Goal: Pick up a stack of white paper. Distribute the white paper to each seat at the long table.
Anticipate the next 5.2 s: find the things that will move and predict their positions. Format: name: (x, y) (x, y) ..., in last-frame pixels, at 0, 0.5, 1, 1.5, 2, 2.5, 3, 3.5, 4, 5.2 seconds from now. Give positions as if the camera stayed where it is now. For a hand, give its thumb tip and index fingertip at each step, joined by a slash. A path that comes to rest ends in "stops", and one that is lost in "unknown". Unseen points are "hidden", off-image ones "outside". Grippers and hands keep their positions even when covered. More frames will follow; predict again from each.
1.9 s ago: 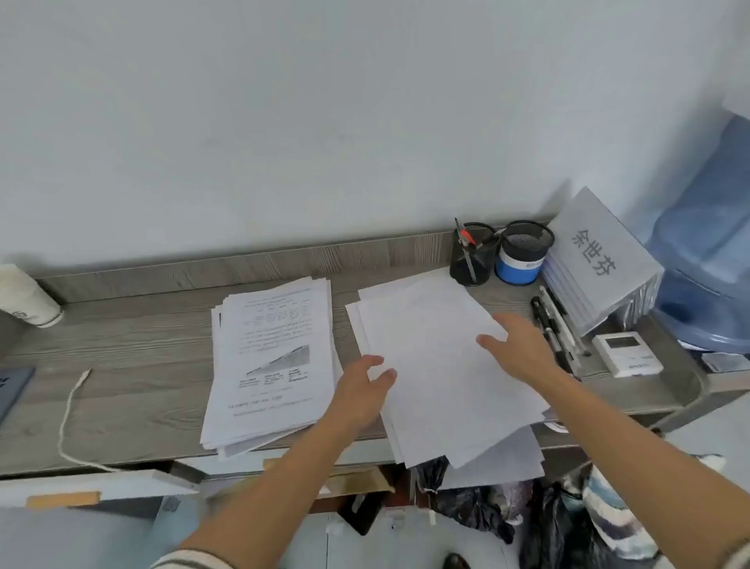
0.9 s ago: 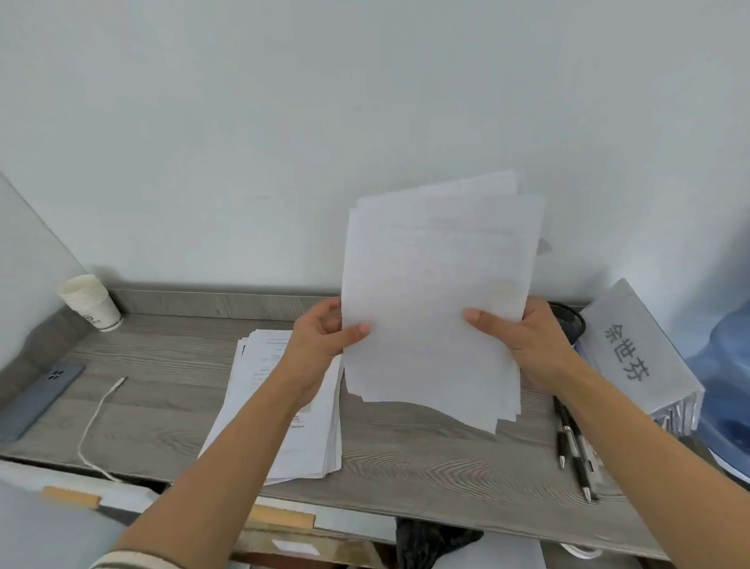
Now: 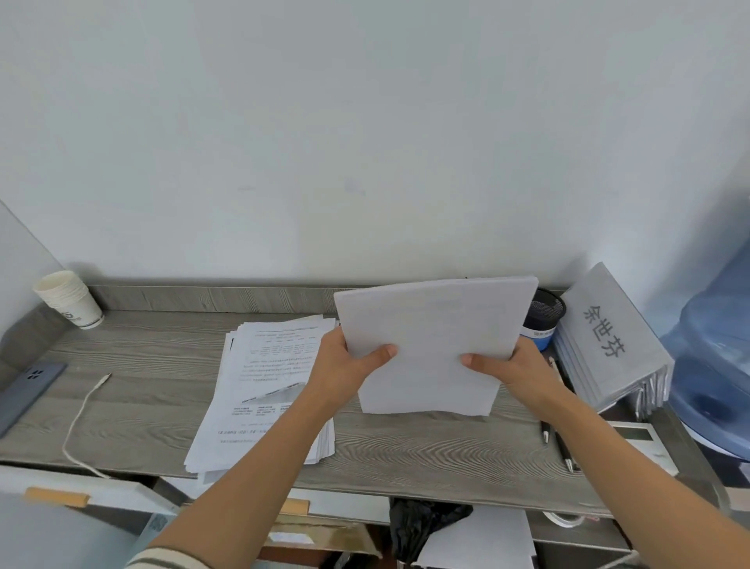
stack of white paper: (431, 346) (368, 413) outside hidden hidden hidden hidden hidden hidden hidden
left hand: (394, 349)/(385, 328) (314, 407)/(320, 397) outside unknown
right hand: (463, 358)/(463, 334) (400, 392)/(394, 375) outside unknown

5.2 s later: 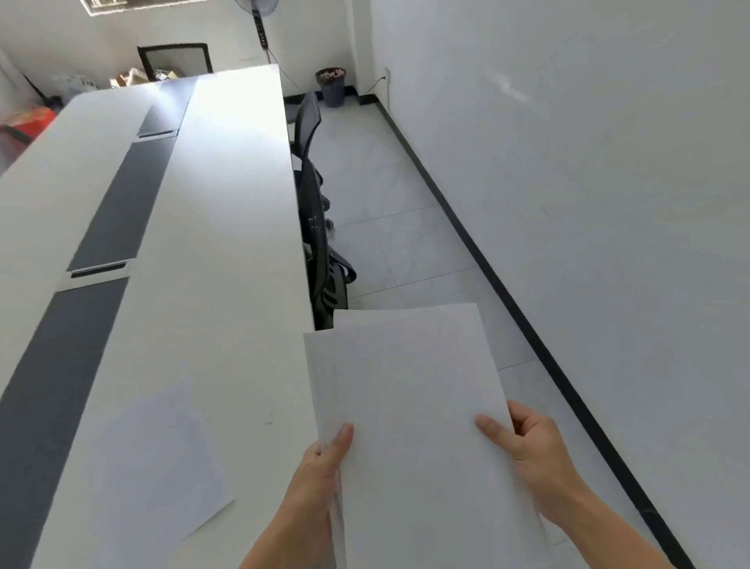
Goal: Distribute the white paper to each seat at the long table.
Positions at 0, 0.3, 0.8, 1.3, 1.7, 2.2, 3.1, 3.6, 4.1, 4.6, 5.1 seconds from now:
stack of white paper: (420, 436) (451, 346) (392, 215) (369, 172) (329, 179) (273, 198) (259, 165) (295, 121) (362, 77) (345, 57) (325, 42)
white paper sheet: hidden hidden (459, 233) (414, 175) (354, 177) (272, 189) (237, 209) stops
left hand: (356, 429)/(376, 437) (405, 336)/(411, 350) (395, 204)/(401, 220) (357, 160)/(365, 163) (302, 174)/(311, 175) (238, 200)/(244, 202) (225, 169)/(226, 174) (267, 122)/(271, 126) (333, 63)/(339, 77) (324, 53)/(327, 56) (306, 36)/(311, 42)
right hand: (478, 417)/(473, 414) (502, 330)/(493, 336) (489, 219)/(478, 221) (429, 154)/(425, 165) (356, 153)/(357, 161) (280, 164)/(273, 164) (251, 167)/(258, 180) (301, 104)/(305, 119) (376, 72)/(376, 78) (362, 46)/(361, 55) (342, 41)/(343, 48)

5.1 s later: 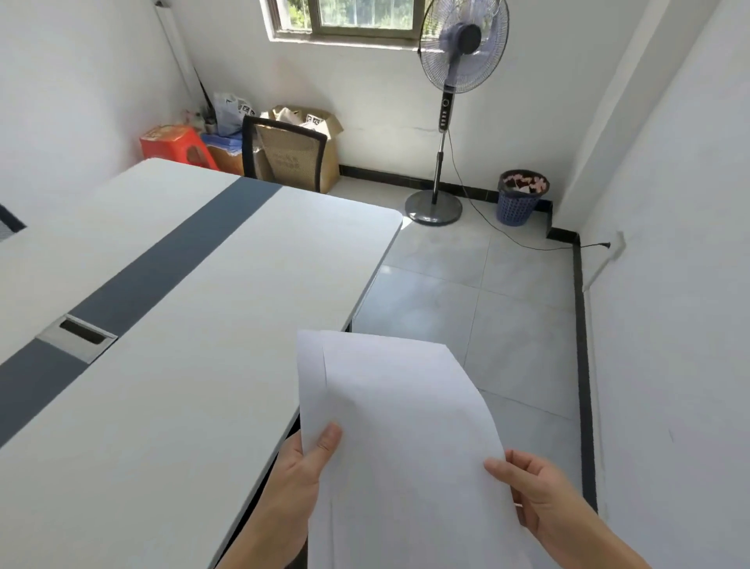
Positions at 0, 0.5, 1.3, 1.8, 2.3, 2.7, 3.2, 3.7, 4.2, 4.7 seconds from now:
stack of white paper: (408, 452) (406, 339) (228, 439) (224, 420) (331, 286) (480, 219) (514, 177) (458, 107) (425, 68) (361, 71)
white paper sheet: hidden hidden (279, 329) (293, 349) (233, 358) stops
white paper sheet: hidden hidden hidden hidden hidden hidden hidden (499, 112) (456, 79) (386, 72)
left hand: (339, 426)/(358, 426) (352, 347)/(360, 342) (158, 464)/(168, 463) (156, 420)/(170, 431) (284, 278)/(298, 283) (440, 201)/(440, 218) (484, 168)/(486, 180) (463, 100)/(462, 111) (432, 70)/(430, 67) (367, 63)/(358, 76)
right hand: (474, 481)/(473, 475) (457, 323)/(447, 336) (299, 302)/(294, 302) (302, 313)/(305, 292) (359, 272)/(362, 281) (510, 213)/(508, 212) (545, 165)/(540, 180) (517, 133)/(514, 133) (466, 93)/(464, 98) (394, 80)/(393, 84)

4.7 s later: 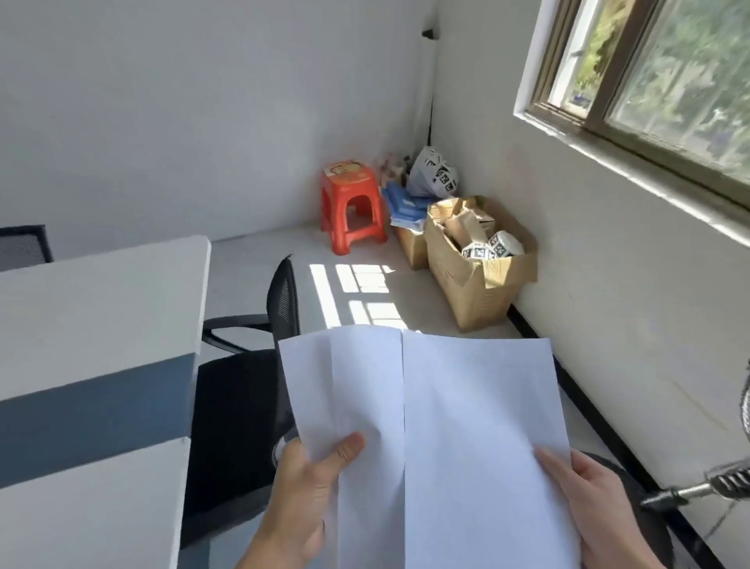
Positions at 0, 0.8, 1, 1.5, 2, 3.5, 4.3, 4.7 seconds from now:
stack of white paper: (355, 434) (258, 281) (256, 278) (198, 332) (191, 343) (283, 165) (213, 130) (161, 136)
white paper sheet: (486, 452) (350, 271) (323, 263) (189, 285) (157, 341) (117, 360) stops
left hand: (373, 442)/(366, 419) (264, 266)/(251, 283) (252, 273)/(237, 283) (197, 312)/(191, 341) (187, 317)/(197, 361) (262, 169)/(262, 174) (194, 135)/(197, 139) (145, 139)/(146, 140)
right hand: (533, 451)/(527, 453) (361, 239)/(364, 245) (322, 222)/(326, 228) (200, 240)/(201, 246) (165, 301)/(168, 300) (286, 148)/(290, 155) (226, 118)/(228, 125) (182, 131)/(183, 134)

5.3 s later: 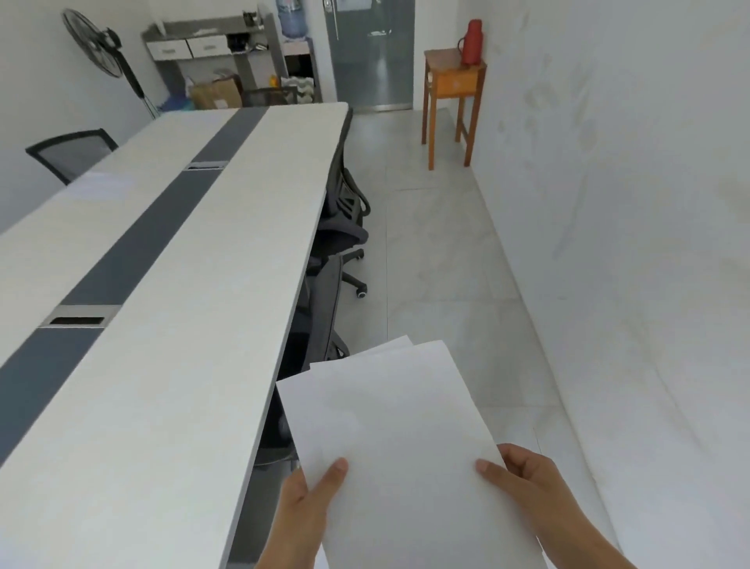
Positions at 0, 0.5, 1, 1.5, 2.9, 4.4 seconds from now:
stack of white paper: (404, 458) (360, 289) (310, 234) (249, 289) hidden hidden
white paper sheet: hidden hidden hidden (246, 271) (235, 306) (235, 306)
white paper sheet: hidden hidden hidden hidden (377, 139) (316, 111)
left hand: (344, 466)/(353, 464) (315, 285)/(326, 288) (280, 234)/(290, 243) (226, 303)/(238, 300) (366, 131)/(375, 137) (324, 107)/(326, 107)
right hand: (473, 467)/(471, 469) (405, 297)/(408, 299) (346, 228)/(345, 228) (266, 230)/(274, 224) (399, 140)/(392, 151) (330, 108)/(337, 109)

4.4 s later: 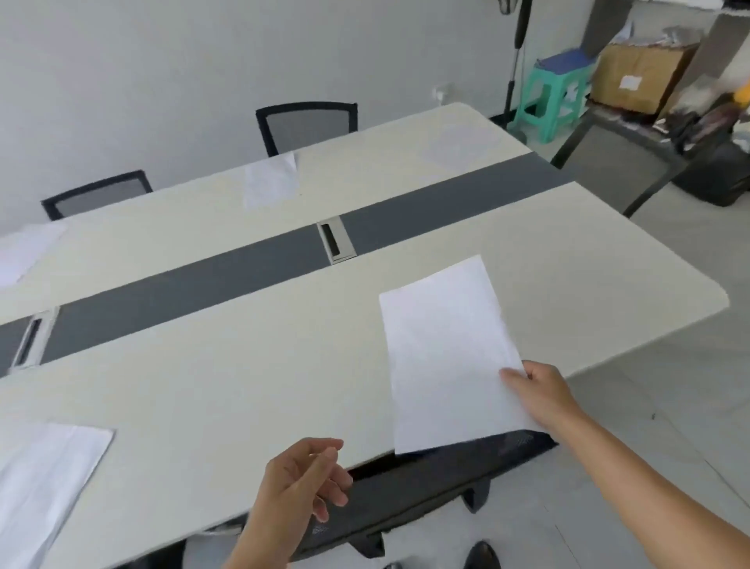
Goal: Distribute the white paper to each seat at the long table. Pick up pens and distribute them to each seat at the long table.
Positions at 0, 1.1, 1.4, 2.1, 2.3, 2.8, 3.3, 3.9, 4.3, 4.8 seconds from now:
white paper sheet: (451, 358) (423, 352) (423, 352) hidden hidden hidden hidden hidden hidden hidden
left hand: (331, 454)/(345, 454) (395, 377)/(406, 380) (568, 380)/(580, 386) outside outside outside outside outside outside outside
right hand: (503, 375)/(512, 394) (576, 392)/(570, 391) outside outside outside outside outside outside outside outside

